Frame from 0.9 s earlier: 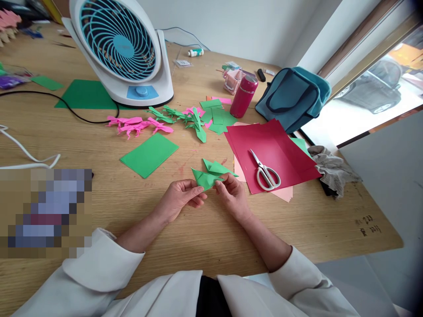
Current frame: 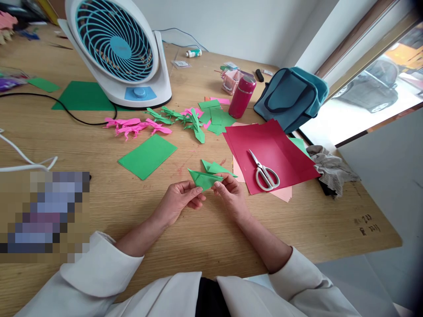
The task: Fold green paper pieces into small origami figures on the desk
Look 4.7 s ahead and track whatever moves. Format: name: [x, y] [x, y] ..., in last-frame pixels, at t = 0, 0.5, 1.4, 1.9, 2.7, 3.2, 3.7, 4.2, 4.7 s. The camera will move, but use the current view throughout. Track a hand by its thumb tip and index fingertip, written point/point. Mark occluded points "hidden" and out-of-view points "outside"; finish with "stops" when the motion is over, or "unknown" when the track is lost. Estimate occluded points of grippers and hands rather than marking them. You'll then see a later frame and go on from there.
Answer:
folded green origami paper: [204, 180] [202, 190] [200, 197] [199, 198] [200, 198] [200, 201] [198, 199] [197, 197] [195, 193]
left hand: [206, 189]/[199, 194] [195, 177]/[196, 179] [204, 193]/[204, 189] [202, 193]/[204, 191] [201, 190]/[207, 191] [203, 192]/[205, 193] [204, 187]/[202, 191] [200, 186]/[201, 189] [196, 182]/[197, 184]
right hand: [214, 182]/[214, 177] [209, 191]/[208, 180] [206, 194]/[210, 197] [204, 195]/[209, 199] [203, 195]/[210, 198] [203, 195]/[209, 199] [202, 193]/[207, 197] [202, 195]/[207, 197] [206, 192]/[207, 195]

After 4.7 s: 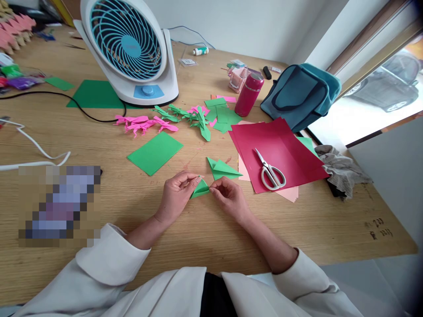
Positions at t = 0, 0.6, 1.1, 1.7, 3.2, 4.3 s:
folded green origami paper: [201, 189] [202, 190] [204, 191] [205, 194] [204, 198] [199, 194]
left hand: [202, 179]/[202, 181] [203, 181]/[205, 183] [206, 184]/[209, 184] [207, 186]/[210, 186] [208, 185]/[208, 185] [201, 178]/[197, 184]
right hand: [211, 189]/[212, 192] [209, 191]/[209, 192] [208, 191]/[210, 193] [209, 191]/[212, 194] [207, 192]/[212, 197] [204, 196]/[206, 196]

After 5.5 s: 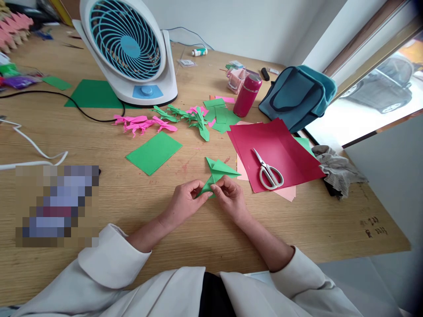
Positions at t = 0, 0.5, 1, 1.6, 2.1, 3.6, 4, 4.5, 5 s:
left hand: [211, 193]/[203, 197] [210, 193]/[201, 200] [212, 195]/[204, 200] [212, 197]/[203, 202] [211, 198]/[203, 203] [210, 191]/[210, 188] [210, 192]/[208, 190] stops

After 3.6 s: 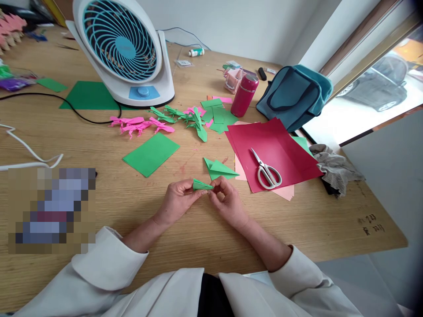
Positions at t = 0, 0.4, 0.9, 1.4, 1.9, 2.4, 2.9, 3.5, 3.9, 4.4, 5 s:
folded green origami paper: [202, 185] [202, 184] [200, 184] [201, 184] [202, 183] [205, 191] [207, 193] [208, 193] [209, 193] [207, 197] [207, 198]
left hand: [207, 192]/[208, 189] [208, 193]/[206, 191] [207, 193]/[206, 191] [208, 192]/[206, 192] [206, 193]/[204, 194] [207, 199]/[203, 201] [209, 200]/[196, 204] stops
right hand: [209, 192]/[211, 192] [209, 191]/[211, 194] [208, 192]/[211, 196] [207, 191]/[211, 193] [207, 189]/[211, 191] [208, 186]/[211, 192] [212, 182]/[211, 189] [214, 181]/[213, 191] [214, 181]/[216, 193] [208, 186]/[210, 193] [210, 186]/[210, 194]

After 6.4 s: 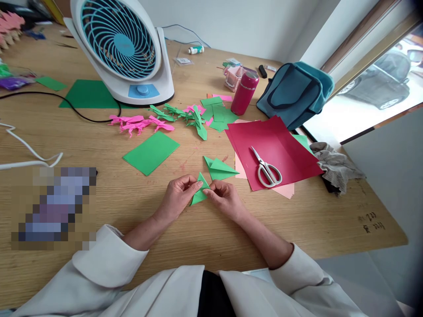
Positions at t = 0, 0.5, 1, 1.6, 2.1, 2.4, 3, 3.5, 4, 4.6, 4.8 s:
folded green origami paper: [200, 190] [199, 189] [199, 188] [201, 192] [206, 182] [205, 183] [205, 183] [206, 183] [208, 182] [215, 177] [214, 177]
left hand: [203, 183]/[196, 192] [202, 180]/[195, 188] [202, 180]/[194, 188] [204, 185]/[196, 193] [209, 191]/[198, 194] [206, 191]/[195, 197] [210, 193]/[197, 199] [207, 192]/[199, 199] [207, 191]/[196, 199] [207, 188]/[205, 193] [207, 187]/[206, 191]
right hand: [203, 190]/[212, 198] [204, 189]/[209, 201] [204, 191]/[210, 198] [202, 191]/[214, 199] [208, 184]/[217, 195] [208, 184]/[217, 195] [209, 185]/[215, 196] [209, 184]/[216, 195] [212, 181]/[221, 193] [220, 175]/[225, 188] [218, 177]/[223, 190]

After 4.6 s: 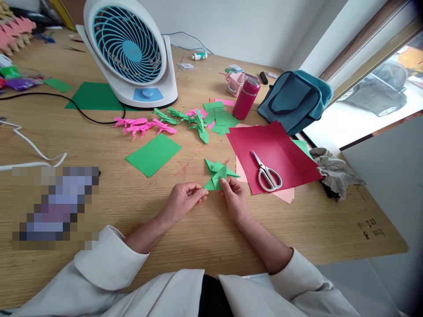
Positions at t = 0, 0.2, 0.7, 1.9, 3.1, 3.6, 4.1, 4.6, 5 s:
folded green origami paper: [216, 180] [216, 180] [206, 187] [208, 187] [218, 180] stops
left hand: [208, 191]/[206, 196] [209, 190]/[208, 194] [214, 198]/[207, 201] [206, 184]/[205, 197] [207, 188]/[206, 192] [204, 183]/[204, 188] [205, 183]/[203, 189] [206, 186]/[203, 191] [204, 188]/[201, 194]
right hand: [221, 178]/[226, 191] [219, 180]/[224, 193] [210, 189]/[213, 199] [211, 187]/[216, 198] [210, 185]/[216, 195] stops

